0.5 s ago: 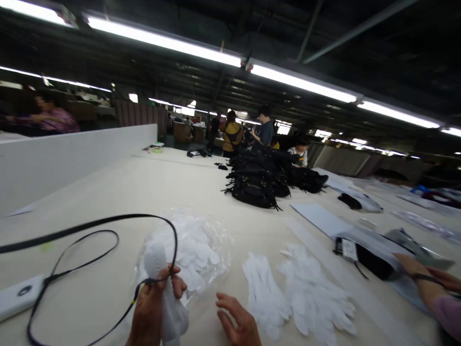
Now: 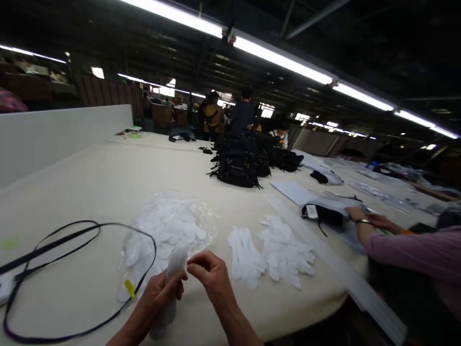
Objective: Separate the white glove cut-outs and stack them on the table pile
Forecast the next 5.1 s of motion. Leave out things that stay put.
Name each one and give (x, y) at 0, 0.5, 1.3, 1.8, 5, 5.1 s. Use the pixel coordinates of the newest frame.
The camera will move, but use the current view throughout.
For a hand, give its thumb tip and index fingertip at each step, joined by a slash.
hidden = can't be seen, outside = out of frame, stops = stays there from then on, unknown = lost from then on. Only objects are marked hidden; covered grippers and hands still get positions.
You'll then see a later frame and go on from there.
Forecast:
stack of white glove cut-outs: (171, 286) (176, 308) (173, 305) (172, 312) (177, 295) (176, 305)
left hand: (183, 270)/(185, 279) (188, 296)/(187, 312) (184, 291)/(184, 306) (184, 291)/(178, 316) (184, 297)/(183, 315) (184, 294)/(185, 309)
right hand: (189, 264)/(191, 263) (189, 281)/(194, 280) (193, 278)/(189, 283) (192, 281)/(196, 283) (246, 234)/(249, 228) (247, 232)/(249, 224)

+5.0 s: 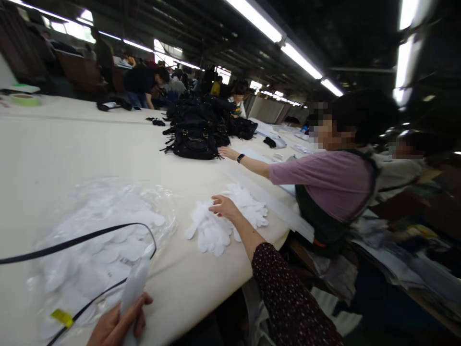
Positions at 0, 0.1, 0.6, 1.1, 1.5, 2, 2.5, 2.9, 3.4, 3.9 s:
stack of white glove cut-outs: (134, 296) (133, 307) (130, 321) (130, 319) (126, 320) (128, 320) (128, 322) (128, 324) (122, 325) (120, 326)
left hand: (143, 295)/(147, 310) (142, 293)/(148, 304) (146, 296)/(147, 312) (146, 295)/(144, 319) (145, 295)/(144, 311) (143, 292)/(146, 309) (142, 296)/(140, 324) (144, 295)/(143, 319) (142, 295)/(143, 309) (124, 295)/(134, 320)
right hand: (210, 206)/(213, 200) (210, 205)/(212, 196) (142, 287)/(149, 284) (136, 294)/(140, 284) (141, 287)/(145, 287) (141, 287)/(145, 284) (145, 284)/(145, 284) (137, 295)/(138, 279) (135, 292)/(141, 291) (131, 299)/(137, 296)

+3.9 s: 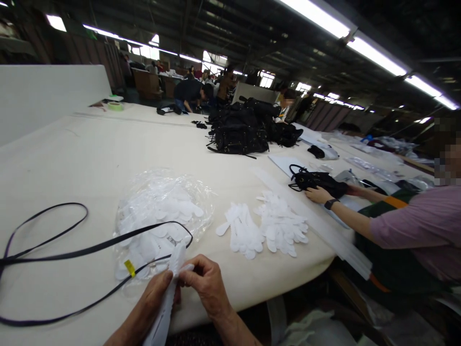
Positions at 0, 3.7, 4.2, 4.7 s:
stack of white glove cut-outs: (169, 292) hidden hidden (186, 260)
right hand: (180, 273)/(183, 272) (233, 226)/(234, 213) unknown

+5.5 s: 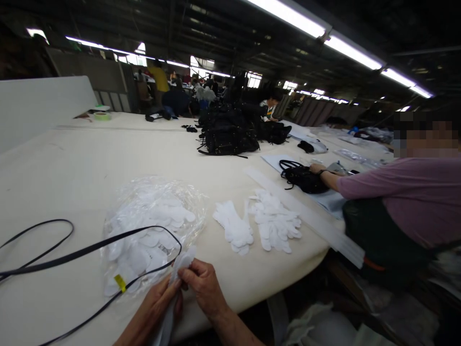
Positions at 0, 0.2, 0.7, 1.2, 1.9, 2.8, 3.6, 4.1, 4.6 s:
stack of white glove cut-outs: (174, 293) (169, 291) (170, 296) (170, 294) (163, 295) (167, 303) (164, 296) (166, 269) (168, 274)
left hand: (181, 275)/(177, 302) (177, 275)/(181, 289) (179, 278)/(182, 293) (177, 279)/(181, 291) (173, 271)/(175, 286) (178, 280)/(177, 298) (171, 274)/(170, 298) unknown
right hand: (179, 269)/(179, 278) (187, 264)/(186, 257) (184, 262)/(188, 262) (184, 261)/(184, 262) (178, 277)/(179, 278) (180, 266)/(187, 265) (183, 261)/(184, 264) (179, 290)/(177, 272) unknown

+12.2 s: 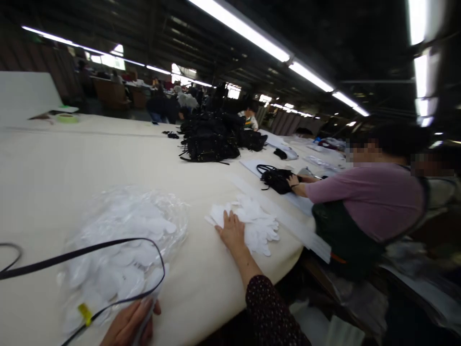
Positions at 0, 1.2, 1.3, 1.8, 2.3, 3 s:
right hand: (217, 226)/(223, 212) (157, 290)/(162, 292) (156, 289)/(162, 292) (155, 287)/(154, 291) (152, 288)/(150, 291) (158, 284)/(158, 285)

